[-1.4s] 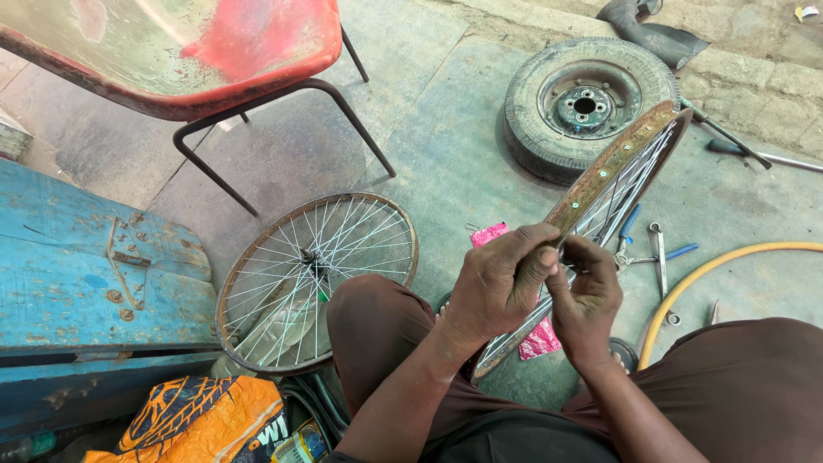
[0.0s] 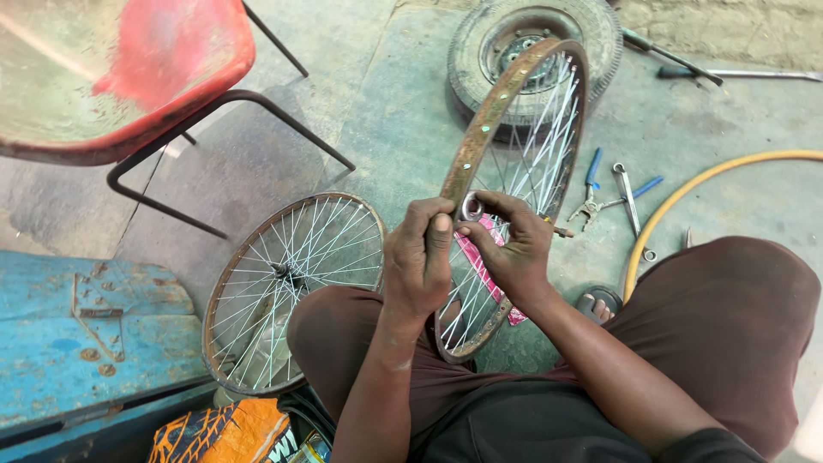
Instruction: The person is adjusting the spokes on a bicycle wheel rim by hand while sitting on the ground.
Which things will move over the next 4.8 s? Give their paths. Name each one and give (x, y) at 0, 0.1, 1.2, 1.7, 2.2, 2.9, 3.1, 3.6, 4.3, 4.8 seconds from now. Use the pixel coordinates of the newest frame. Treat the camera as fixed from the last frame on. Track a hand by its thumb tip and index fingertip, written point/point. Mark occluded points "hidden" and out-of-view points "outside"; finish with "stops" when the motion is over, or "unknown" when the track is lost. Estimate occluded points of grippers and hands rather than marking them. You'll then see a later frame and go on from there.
rusty spoked bicycle wheel: (512, 199) (514, 200) (508, 202) (500, 206) (501, 222) (493, 242) (495, 240) (489, 242) (507, 211) (499, 214)
small round metal spoke key: (471, 206) (470, 209) hidden (503, 229) (502, 248) (510, 242) (512, 241) (509, 218) hidden hidden
left hand: (443, 214)/(449, 205) (443, 216)/(448, 207) (460, 227)/(459, 226) (450, 238)/(452, 226) (457, 240)/(460, 223) (465, 241)/(465, 222) (464, 238)/(463, 221) (462, 234)/(458, 217) (464, 228)/(457, 181) (467, 221)/(460, 183)
right hand: (462, 226)/(482, 196) (459, 226)/(481, 195) (514, 201)/(494, 209) (522, 201)/(506, 220) (527, 203)/(497, 212) (532, 202)/(502, 209) (511, 212)/(520, 205) (488, 225)/(487, 211) (491, 224)/(492, 227) (480, 230)/(474, 214)

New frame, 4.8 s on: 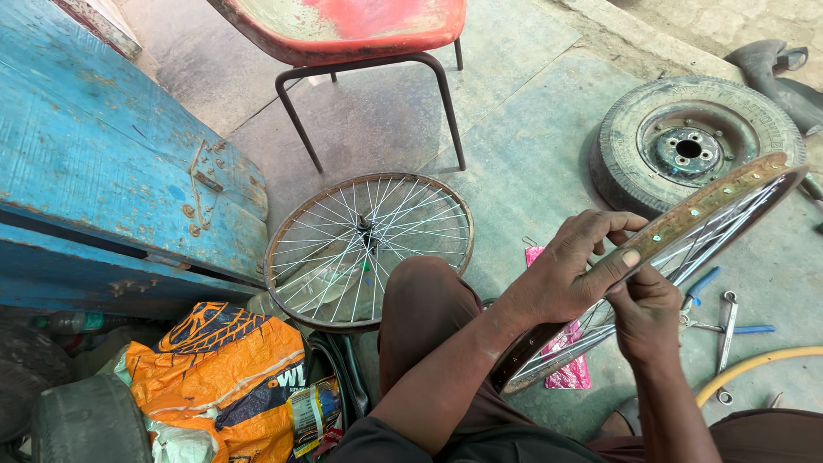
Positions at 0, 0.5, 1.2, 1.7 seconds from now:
right hand: (607, 276)/(606, 259) (639, 269)/(617, 290) (626, 279)/(601, 267) (602, 283)/(619, 247)

